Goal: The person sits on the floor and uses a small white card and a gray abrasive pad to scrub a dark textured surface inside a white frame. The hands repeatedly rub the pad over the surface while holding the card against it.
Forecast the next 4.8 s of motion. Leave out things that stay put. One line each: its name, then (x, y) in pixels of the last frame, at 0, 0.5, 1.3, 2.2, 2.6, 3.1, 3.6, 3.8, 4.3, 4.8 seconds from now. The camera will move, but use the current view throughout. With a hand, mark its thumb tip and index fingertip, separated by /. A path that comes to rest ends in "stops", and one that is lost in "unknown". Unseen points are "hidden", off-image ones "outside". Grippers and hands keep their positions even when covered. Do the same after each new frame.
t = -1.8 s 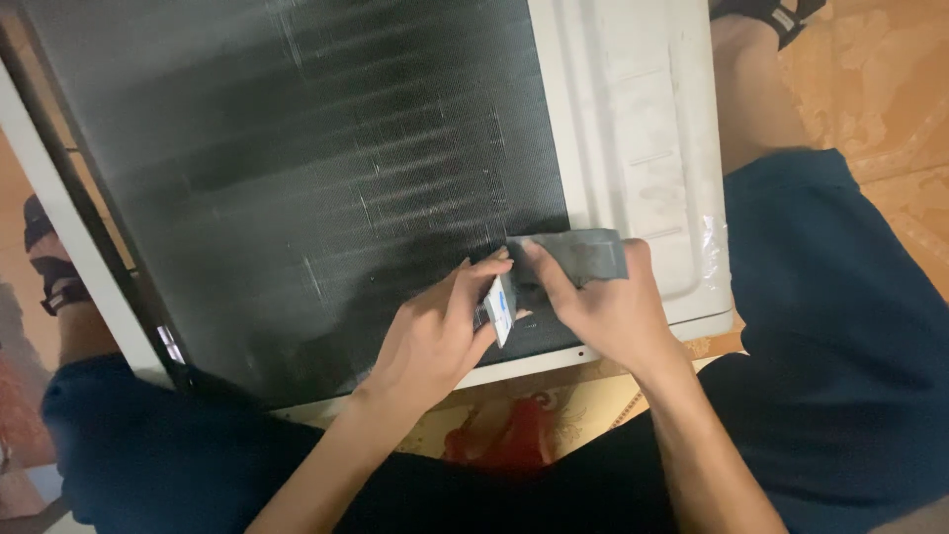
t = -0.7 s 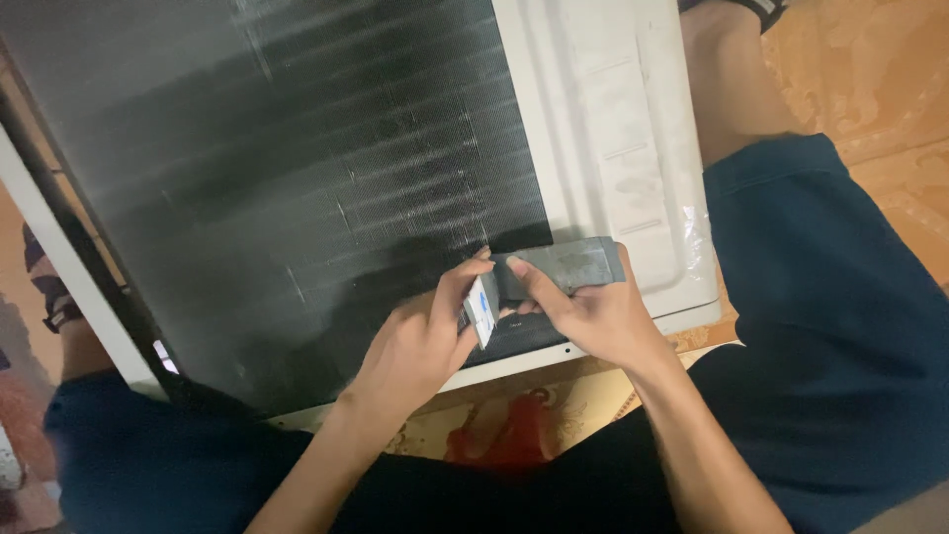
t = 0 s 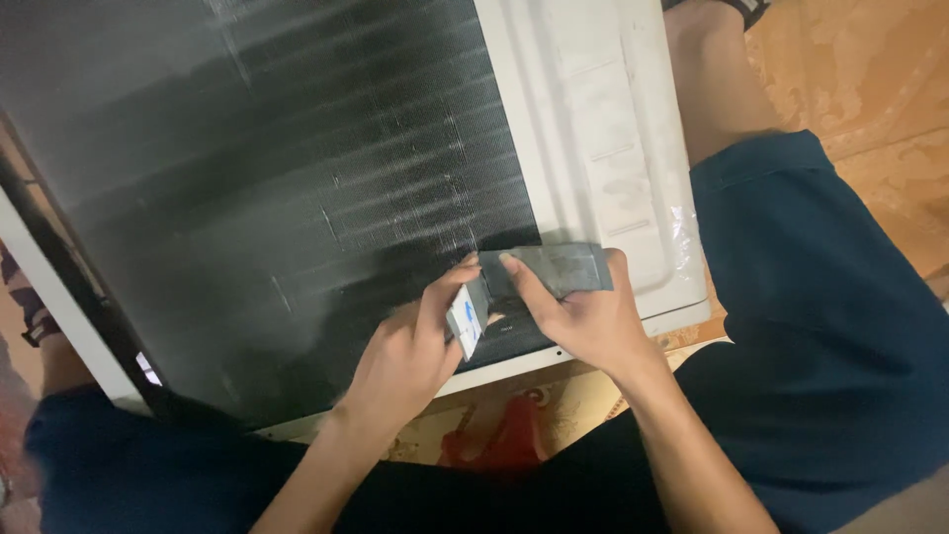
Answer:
gray card with white and blue label: (467, 314) (469, 304) (426, 304) (451, 305) (451, 304) (466, 300) (474, 304) stops
flat gray rectangular pad: (549, 270) (547, 264) (566, 261) (547, 268) (558, 266) (546, 271) (528, 275) (528, 273) (534, 275) (539, 274)
left hand: (459, 313)/(474, 269) (471, 316)/(471, 267) (459, 313)/(434, 262) (482, 315)/(468, 262) (476, 309)/(462, 258) (471, 308)/(467, 257) (482, 312)/(470, 261) (483, 313)/(469, 264) (476, 312)/(465, 265) (475, 308)/(471, 259)
right hand: (516, 255)/(549, 317) (509, 255)/(526, 311) (523, 246)/(529, 304) (513, 255)/(506, 281) (520, 244)/(518, 291) (507, 247)/(506, 292) (488, 253)/(499, 302) (491, 252)/(517, 310) (491, 258)/(507, 303) (505, 252)/(528, 317)

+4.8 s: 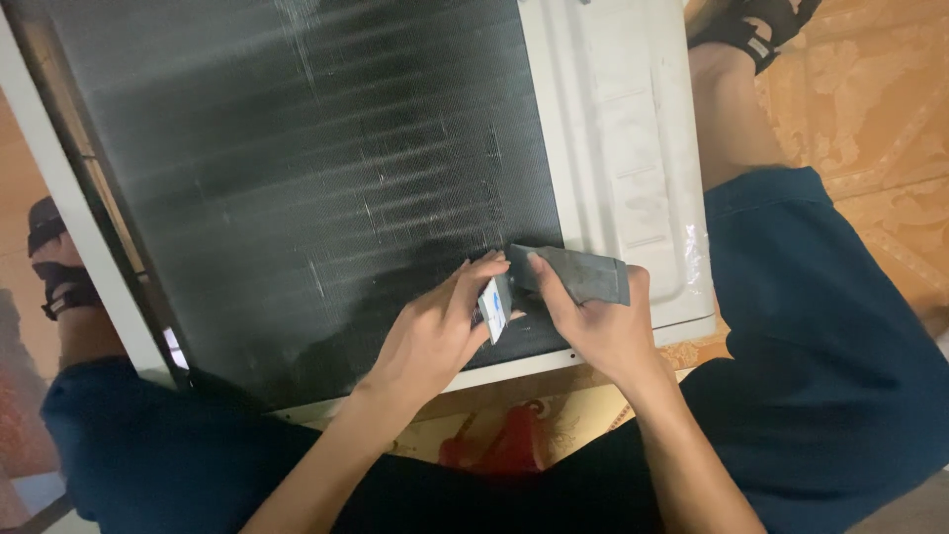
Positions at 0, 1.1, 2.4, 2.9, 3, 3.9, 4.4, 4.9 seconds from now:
left hand: (500, 307)/(503, 259) (498, 308)/(501, 263) (495, 309)/(500, 263) (499, 310)/(502, 263) (502, 311)/(502, 262) (490, 313)/(496, 268) (483, 316)/(495, 267) (492, 314)/(496, 263)
right hand: (539, 254)/(555, 316) (538, 263)/(531, 289) (538, 265)/(537, 300) (525, 262)/(563, 328) (524, 261)/(565, 325) (537, 271)/(533, 312) (541, 272)/(540, 320) (544, 267)/(536, 304)

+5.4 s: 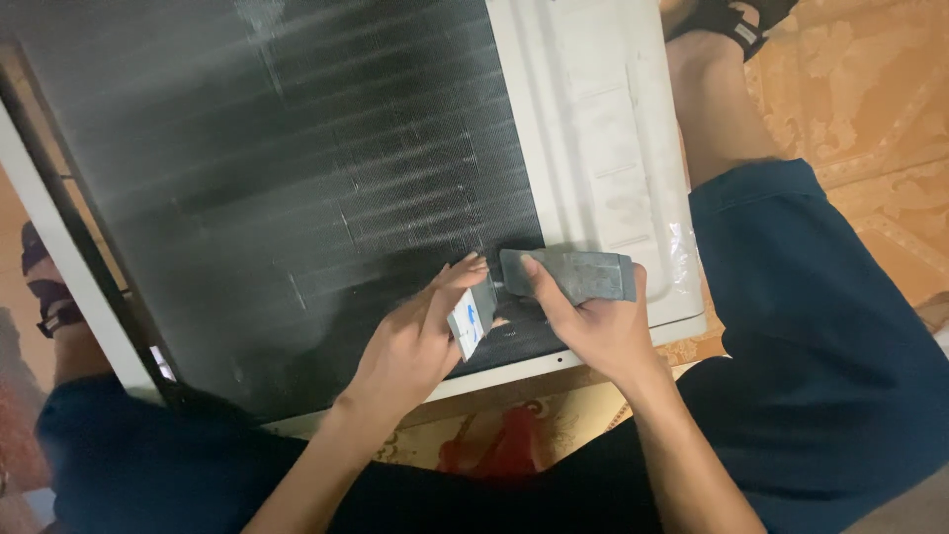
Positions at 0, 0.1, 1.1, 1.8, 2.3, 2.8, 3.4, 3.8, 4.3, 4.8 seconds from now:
flat gray rectangular pad: (569, 276) (571, 275) (528, 275) (544, 274) (553, 281) (559, 275) (565, 280) (592, 263) (578, 267) (572, 268)
left hand: (477, 315)/(480, 267) (474, 315)/(476, 270) (505, 340)/(481, 253) (469, 331)/(492, 285) (464, 306)/(492, 300) (463, 306)/(494, 303) (456, 306)/(486, 301) (532, 359)/(498, 278) (484, 296)/(504, 287) (468, 285)/(497, 281)
right hand: (535, 256)/(536, 304) (537, 257)/(536, 303) (489, 255)/(517, 306) (511, 273)/(510, 267) (518, 281)/(527, 293) (523, 277)/(517, 285) (529, 286)/(521, 285) (556, 255)/(552, 258) (552, 245)/(561, 304) (539, 247)/(549, 308)

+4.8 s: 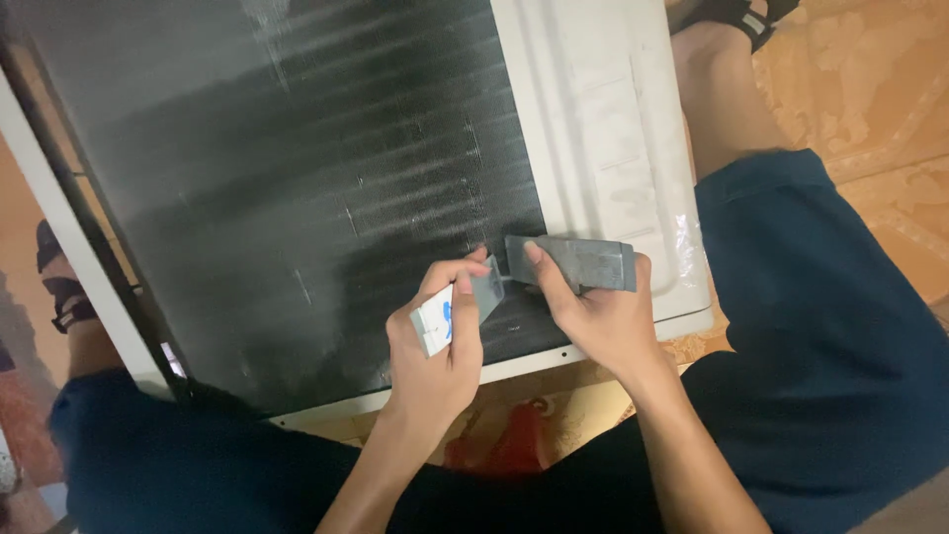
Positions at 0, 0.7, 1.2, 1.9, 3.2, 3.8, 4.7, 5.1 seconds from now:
gray card with white and blue label: (452, 309) (475, 317) (476, 315) (482, 315) (483, 313) (479, 312) stops
flat gray rectangular pad: (571, 264) (555, 261) (556, 258) (547, 262) (541, 253) (537, 268) (557, 271) (583, 260)
left hand: (466, 282)/(496, 278) (484, 293)/(491, 259) (496, 298)/(492, 254) (492, 297)/(495, 261) (491, 297)/(490, 262) (488, 296)/(489, 260) (493, 299)/(484, 259) (496, 296)/(491, 259)
right hand: (538, 243)/(549, 305) (521, 241)/(509, 263) (522, 240)/(510, 246) (512, 242)/(506, 251) (504, 228)/(516, 279) (508, 255)/(558, 313) (524, 273)/(519, 275) (551, 253)/(561, 275)

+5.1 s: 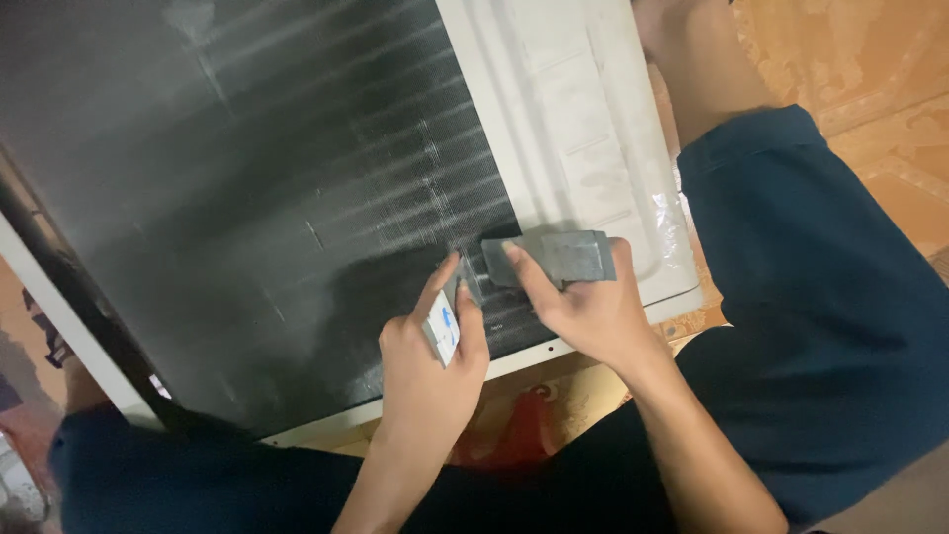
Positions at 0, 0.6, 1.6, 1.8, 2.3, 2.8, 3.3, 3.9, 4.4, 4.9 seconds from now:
gray card with white and blue label: (443, 320) (444, 325) (468, 326) (474, 327) (401, 331) (385, 370) (390, 351) (405, 364) stops
flat gray rectangular pad: (550, 258) (528, 279) (515, 307) (537, 328) (792, 192) (526, 292) (492, 295) (470, 282) (470, 286) (463, 286)
left hand: (466, 303)/(459, 264) (468, 307)/(463, 272) (470, 315)/(471, 289) (477, 321)/(480, 318) (417, 329)/(419, 297) (401, 360)/(412, 319) (406, 342)/(414, 303) (415, 349)/(418, 311) stops
right hand: (516, 253)/(530, 275) (494, 279)/(499, 280) (483, 302)/(538, 356) (501, 334)/(529, 363) (695, 204)/(698, 198) (488, 299)/(476, 287) (463, 309)/(443, 281) (442, 296)/(433, 266) (438, 294)/(425, 270) (435, 295)/(419, 270)

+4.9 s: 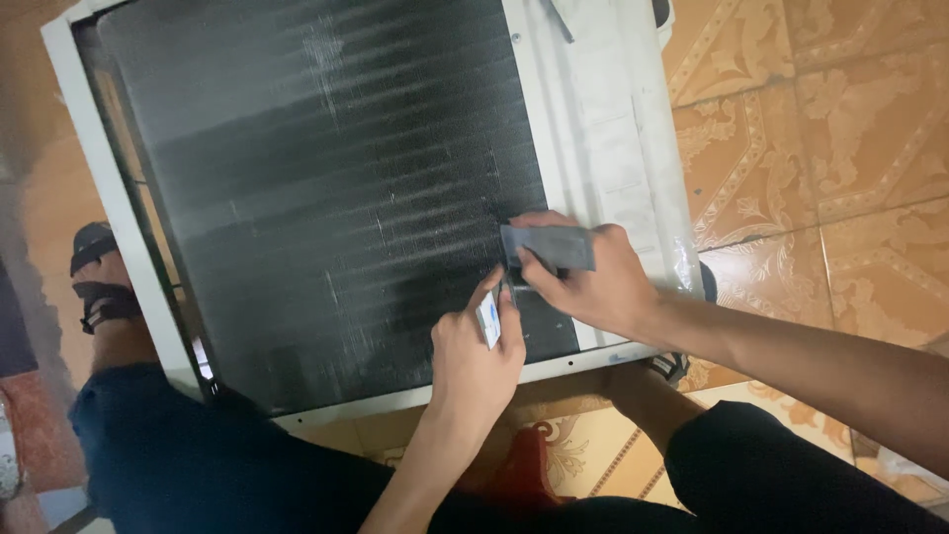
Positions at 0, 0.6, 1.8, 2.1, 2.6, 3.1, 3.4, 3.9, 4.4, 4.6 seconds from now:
gray card with white and blue label: (491, 314) (493, 314) (500, 314) (505, 313) (485, 318) (487, 321) (490, 322) (494, 323) (482, 318) (472, 308)
flat gray rectangular pad: (549, 246) (534, 266) (586, 290) (578, 277) (564, 280) (559, 284) (555, 283) (558, 280) (612, 254) (607, 257)
right hand: (527, 250)/(515, 231) (525, 273)/(510, 258) (567, 299)/(548, 281) (551, 286)/(538, 260) (543, 293)/(537, 268) (541, 295)/(527, 265) (541, 295)/(524, 263) (540, 298)/(518, 269) (579, 279)/(572, 237) (568, 291)/(569, 254)

